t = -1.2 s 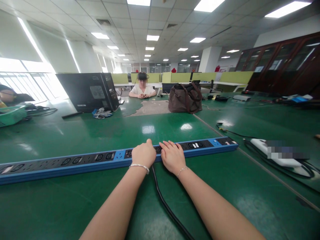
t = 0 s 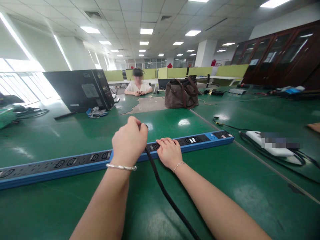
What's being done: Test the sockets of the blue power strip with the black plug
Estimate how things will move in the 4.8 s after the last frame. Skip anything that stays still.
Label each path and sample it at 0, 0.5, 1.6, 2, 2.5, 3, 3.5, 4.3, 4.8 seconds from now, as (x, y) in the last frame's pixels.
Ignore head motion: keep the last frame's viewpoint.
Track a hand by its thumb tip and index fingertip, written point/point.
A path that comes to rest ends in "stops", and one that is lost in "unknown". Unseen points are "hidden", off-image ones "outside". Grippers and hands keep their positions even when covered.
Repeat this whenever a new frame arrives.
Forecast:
black plug with cord: (143, 129) (110, 146) (110, 150) (111, 151) (112, 151) (112, 151) (113, 152) stops
left hand: (143, 130)/(139, 131) (113, 141)/(110, 145) (116, 149)/(113, 151) (117, 150)/(114, 151) (117, 150)/(115, 151) (117, 150)/(115, 151) (117, 149)/(117, 152) (117, 148)/(111, 153) (116, 147)/(109, 151)
right hand: (159, 146)/(156, 141) (160, 147)/(156, 141) (160, 146)/(156, 141) (160, 146)/(156, 141) (160, 146)/(156, 141) (160, 146)/(156, 141) (150, 155)/(147, 146) stops

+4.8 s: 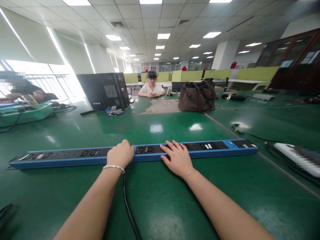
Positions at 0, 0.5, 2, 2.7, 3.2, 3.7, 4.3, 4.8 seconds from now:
black plug with cord: (129, 149) (106, 138) (98, 149) (100, 150) (100, 151) (100, 151) (101, 149) (93, 138)
left hand: (133, 144)/(127, 147) (107, 133)/(100, 141) (103, 147)/(97, 153) (105, 147)/(99, 149) (106, 147)/(99, 151) (106, 148)/(100, 153) (105, 149)/(101, 153) (96, 134)/(95, 141)

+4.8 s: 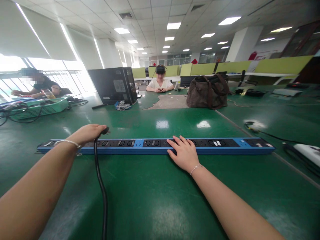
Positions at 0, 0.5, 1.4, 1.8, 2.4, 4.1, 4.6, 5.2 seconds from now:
black plug with cord: (105, 130) (85, 135) (66, 141) (69, 140) (69, 140) (69, 142) (66, 134) (93, 130)
left hand: (108, 126)/(106, 133) (88, 131)/(82, 136) (67, 138)/(62, 143) (71, 137)/(65, 142) (71, 137)/(64, 142) (74, 139)/(69, 144) (74, 136)/(74, 140) (93, 127)/(90, 134)

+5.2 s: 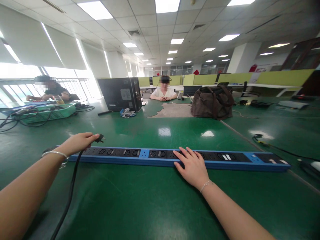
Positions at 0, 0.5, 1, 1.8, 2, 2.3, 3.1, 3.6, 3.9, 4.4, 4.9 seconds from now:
black plug with cord: (99, 138) (112, 148) (115, 150) (115, 152) (115, 152) (115, 152) (115, 152) (115, 151) (114, 151) (107, 143) (140, 150)
left hand: (99, 136)/(95, 142) (116, 144)/(110, 151) (118, 148)/(113, 153) (120, 148)/(114, 154) (120, 148)/(114, 154) (120, 148)/(114, 154) (120, 149)/(114, 152) (118, 150)/(115, 153) (118, 150)/(115, 153) (107, 139)/(106, 145) (143, 146)/(137, 155)

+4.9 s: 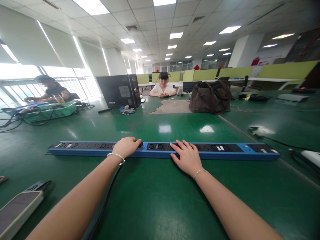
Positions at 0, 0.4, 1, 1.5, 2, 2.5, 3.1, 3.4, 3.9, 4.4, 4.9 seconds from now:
left hand: (142, 140)/(136, 148) (144, 140)/(138, 147) (144, 140)/(138, 147) (145, 142)/(139, 147) (147, 143)/(140, 148) (134, 138)/(134, 142) (141, 154)/(142, 143) (137, 149)/(141, 143) (138, 149)/(142, 143) (138, 149)/(143, 143) (142, 152)/(142, 143)

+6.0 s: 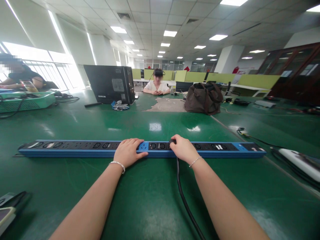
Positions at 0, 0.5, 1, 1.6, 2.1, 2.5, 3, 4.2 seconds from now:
left hand: (147, 152)/(144, 141) (147, 153)/(143, 141) (147, 153)/(143, 141) (167, 151)/(165, 142) stops

